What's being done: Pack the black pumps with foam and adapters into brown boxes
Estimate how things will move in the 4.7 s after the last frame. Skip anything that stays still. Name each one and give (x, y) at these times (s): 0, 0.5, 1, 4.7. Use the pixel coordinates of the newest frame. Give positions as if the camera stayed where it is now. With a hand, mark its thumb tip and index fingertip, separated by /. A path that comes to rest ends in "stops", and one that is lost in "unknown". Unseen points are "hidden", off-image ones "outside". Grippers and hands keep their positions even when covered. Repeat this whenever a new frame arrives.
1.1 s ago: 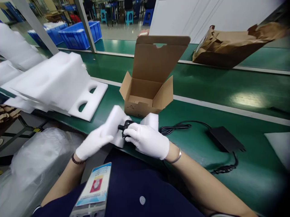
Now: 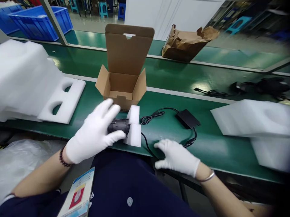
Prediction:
black pump: (119, 127) (118, 128) (118, 130) (122, 90)
white foam end cap with slit: (134, 125) (135, 133) (137, 121) (134, 86)
white foam end cap: (105, 126) (106, 126) (104, 134) (112, 84)
black power adapter with cable: (188, 119) (178, 129) (177, 124) (141, 128)
left hand: (125, 132)/(119, 107) (139, 137)/(138, 121) (140, 121)/(136, 112) unknown
right hand: (156, 157)/(158, 149) (186, 105)/(164, 118) (105, 147)/(120, 135) (155, 142)/(158, 144)

